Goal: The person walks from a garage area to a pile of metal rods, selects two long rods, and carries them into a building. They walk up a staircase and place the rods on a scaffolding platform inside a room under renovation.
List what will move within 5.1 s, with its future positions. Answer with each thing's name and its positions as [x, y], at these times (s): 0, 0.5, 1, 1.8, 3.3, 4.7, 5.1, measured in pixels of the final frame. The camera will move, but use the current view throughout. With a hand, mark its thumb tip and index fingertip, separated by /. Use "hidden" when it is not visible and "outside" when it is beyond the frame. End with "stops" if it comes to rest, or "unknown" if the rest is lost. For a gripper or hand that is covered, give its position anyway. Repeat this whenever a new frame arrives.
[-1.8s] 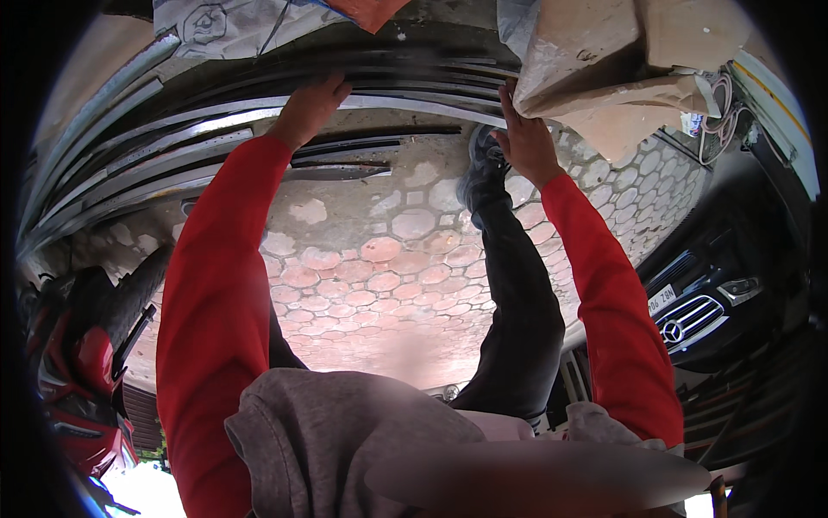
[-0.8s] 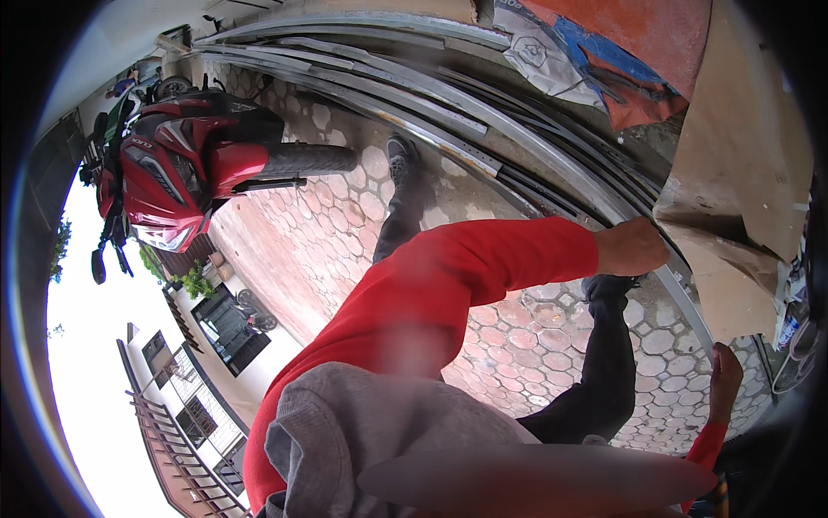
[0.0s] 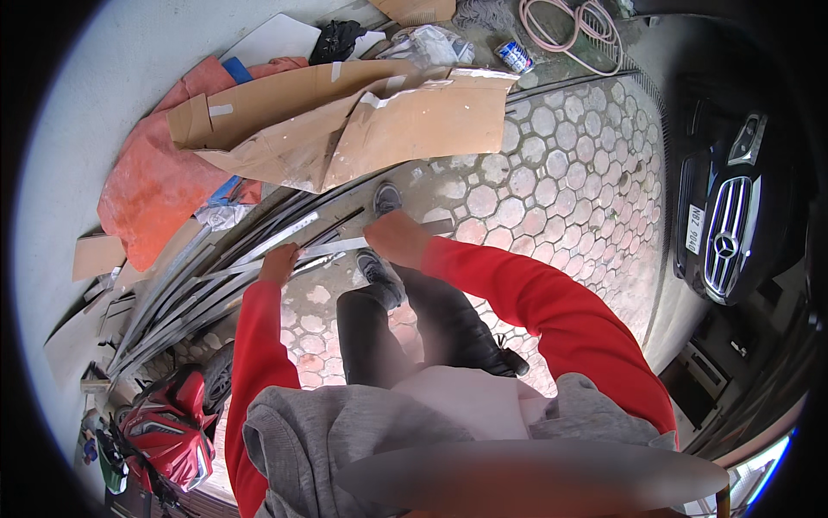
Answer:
long silver metal angle rod: [252, 265] [254, 299] [405, 189] [410, 260] [531, 278] [376, 422] [307, 455]
left hand: [301, 250]/[295, 253] [335, 264]/[327, 266] [641, 121]/[622, 121] [449, 167]/[442, 159] [584, 192]/[576, 192] [398, 404]/[372, 420] [328, 419]/[321, 414]
right hand: [383, 243]/[386, 242] [429, 243]/[428, 239] [706, 117]/[708, 117] [785, 148]/[785, 143] unknown

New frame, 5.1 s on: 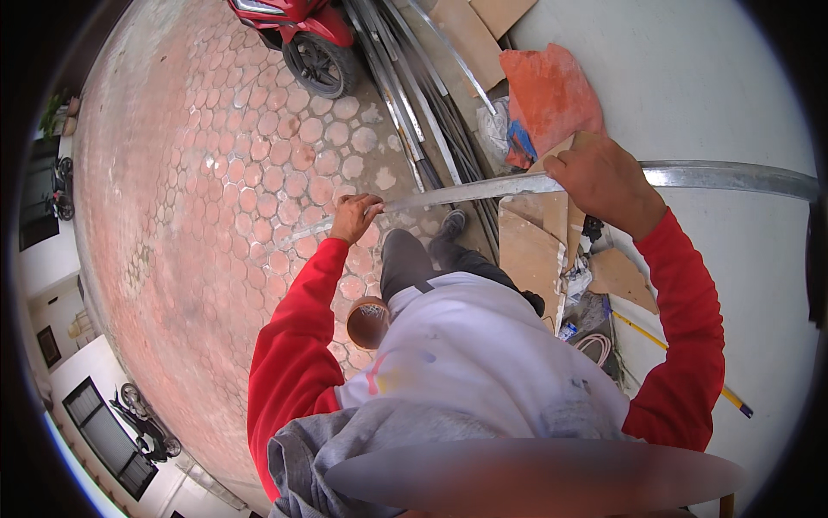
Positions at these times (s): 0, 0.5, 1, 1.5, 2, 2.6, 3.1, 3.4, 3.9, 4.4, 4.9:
long silver metal angle rod: [420, 201] [376, 136] [353, 131] [347, 126] [349, 123] [344, 123] [284, 108] [259, 111] [274, 110] [288, 131] [271, 162]
long silver metal angle rod: [437, 31] [437, 31] [437, 31] [437, 31] [437, 31] [437, 31] [436, 29] [426, 24] [412, 30] outside outside
left hand: [381, 206]/[378, 197] [354, 143]/[353, 150] [338, 133]/[338, 139] [333, 128]/[335, 136] [335, 125]/[335, 133] [324, 128]/[324, 132] [291, 127]/[292, 134] [275, 123]/[278, 131] [286, 131]/[289, 138] [292, 154]/[295, 164] [281, 186]/[284, 195]
right hand: [573, 168]/[565, 165] [486, 57]/[481, 43] [521, 188]/[518, 192] [508, 153]/[505, 156] [482, 117]/[482, 119] [470, 138]/[471, 138] [479, 122]/[483, 120] [485, 108]/[490, 102] [473, 134]/[478, 137] [601, 64]/[575, 45] unknown

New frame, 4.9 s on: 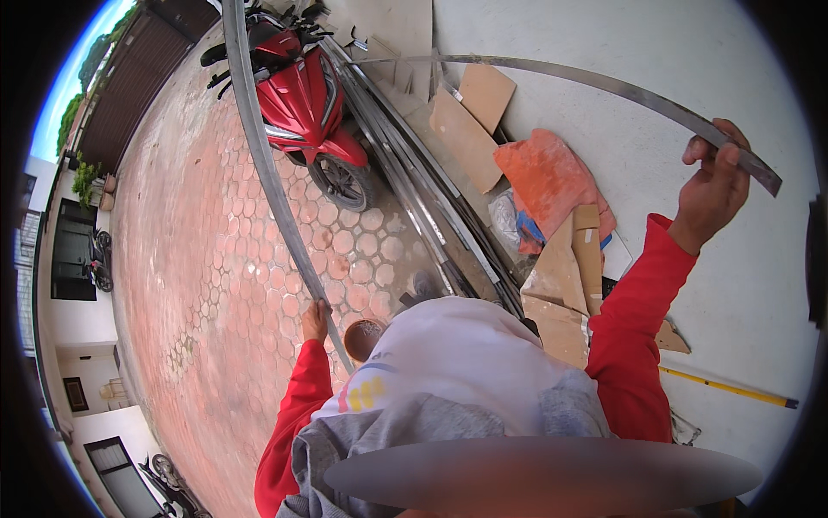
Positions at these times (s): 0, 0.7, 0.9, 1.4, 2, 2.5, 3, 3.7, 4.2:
long silver metal angle rod: [310, 278] [311, 274] [313, 272] [313, 268] [320, 271] [336, 258] [340, 260] [336, 274] [333, 279]
long silver metal angle rod: [537, 66] [599, 143] [617, 162] [641, 186] [698, 166] [654, 136] [679, 129] outside [625, 43]
left hand: [321, 299]/[324, 306] [322, 297]/[325, 303] [324, 295]/[325, 301] [324, 291]/[327, 297] [329, 291]/[331, 299] [343, 282]/[343, 284] [346, 283]/[347, 284] [343, 298]/[346, 302] [341, 300]/[344, 305]
right hand: [739, 148]/[716, 105] [700, 189]/[701, 164] [705, 202]/[693, 184] [711, 223]/[705, 206] [747, 180]/[749, 173] [685, 142]/[708, 138] [722, 142]/[722, 125] unknown

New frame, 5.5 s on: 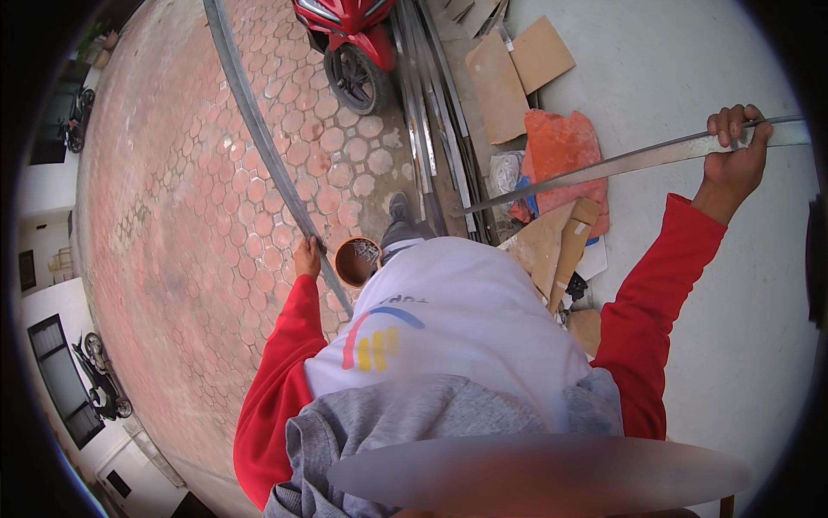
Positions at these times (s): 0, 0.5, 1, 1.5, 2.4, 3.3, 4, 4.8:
long silver metal angle rod: [303, 220] [301, 211] [300, 212] [305, 207] [292, 268] [275, 298] [269, 300] [221, 285]
long silver metal angle rod: [696, 145] [691, 171] [704, 229] [705, 230] [687, 200] [717, 132] [297, 10] [150, 80]
left hand: [312, 236]/[315, 243] [314, 227]/[315, 233] [313, 229]/[313, 233] [318, 224]/[318, 228] [306, 280]/[306, 283] [283, 305]/[287, 310] [286, 310]/[290, 314] [226, 293]/[233, 296]
right hand: [766, 123]/[742, 107] [768, 158]/[745, 142] [775, 235]/[758, 214] [774, 241]/[755, 222] [756, 181]/[744, 169] unknown

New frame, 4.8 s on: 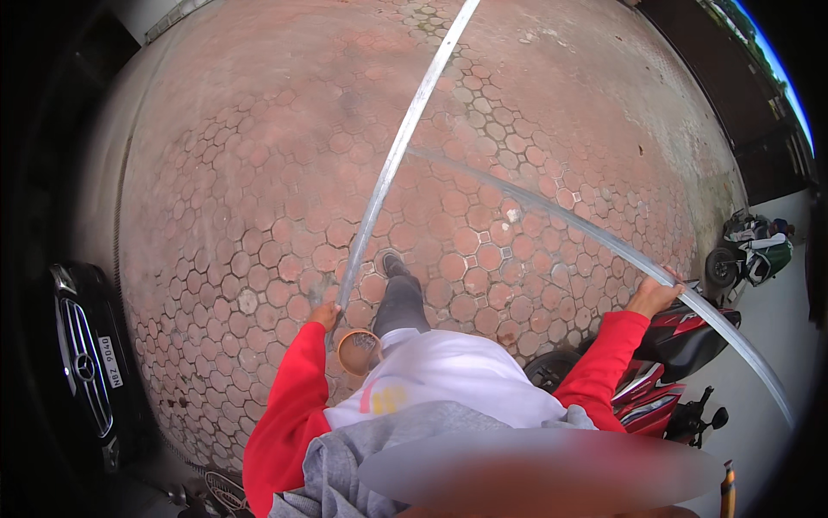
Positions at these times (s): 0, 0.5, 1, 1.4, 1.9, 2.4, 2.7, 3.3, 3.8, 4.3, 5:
long silver metal angle rod: [347, 285] [299, 169] [263, 115] [215, 134] [194, 124] [175, 113] [159, 117] [132, 120] [124, 118] [110, 120] [107, 107]
long silver metal angle rod: [656, 272] [562, 80] outside outside outside outside [189, 21] [187, 41] [157, 46] [147, 54] [134, 51]
left hand: [338, 303]/[334, 303] [296, 178]/[299, 184] [258, 120]/[260, 129] [213, 137]/[214, 146] [193, 125]/[198, 130] [177, 111]/[180, 117] [161, 115]/[163, 120] [133, 117]/[134, 122] [124, 116]/[125, 119] [110, 118]/[112, 120] [107, 105]/[108, 107]
right hand: [685, 294]/[681, 278] [602, 78]/[592, 70] outside outside outside outside [190, 19]/[194, 21] [188, 38]/[190, 40] [157, 44]/[159, 45] [147, 52]/[148, 54] [135, 50]/[136, 51]

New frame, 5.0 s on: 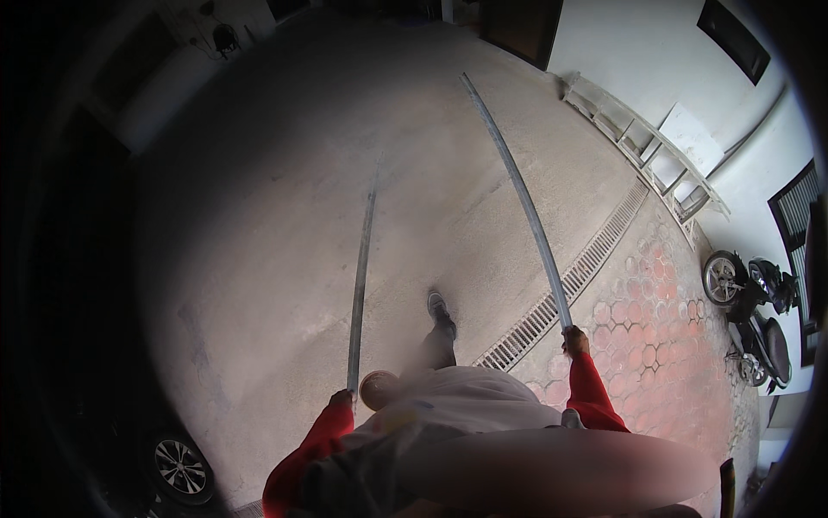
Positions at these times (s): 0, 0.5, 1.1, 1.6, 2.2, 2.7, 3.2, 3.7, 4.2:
long silver metal angle rod: [353, 373] [361, 219] [374, 122] [378, 68] [397, 33] [413, 26] [412, 29] [418, 17] [415, 7]
long silver metal angle rod: [564, 316] [543, 236] [506, 85] [483, 47] [478, 31] [473, 24] [458, 16] [424, 15] [420, 7]
left hand: [355, 391]/[354, 394] [358, 233]/[361, 239] [370, 130]/[366, 136] [373, 70]/[370, 73] [394, 35]/[393, 35] [413, 26]/[411, 27] [413, 28]/[412, 31] [419, 18]/[419, 20] [416, 8]/[418, 10]
right hand: [569, 327]/[563, 334] [547, 241]/[541, 250] [509, 87]/[507, 94] [483, 48]/[481, 54] [478, 31]/[476, 35] [473, 24]/[471, 26] [455, 14]/[455, 18] [425, 15]/[424, 16] [422, 8]/[421, 9]

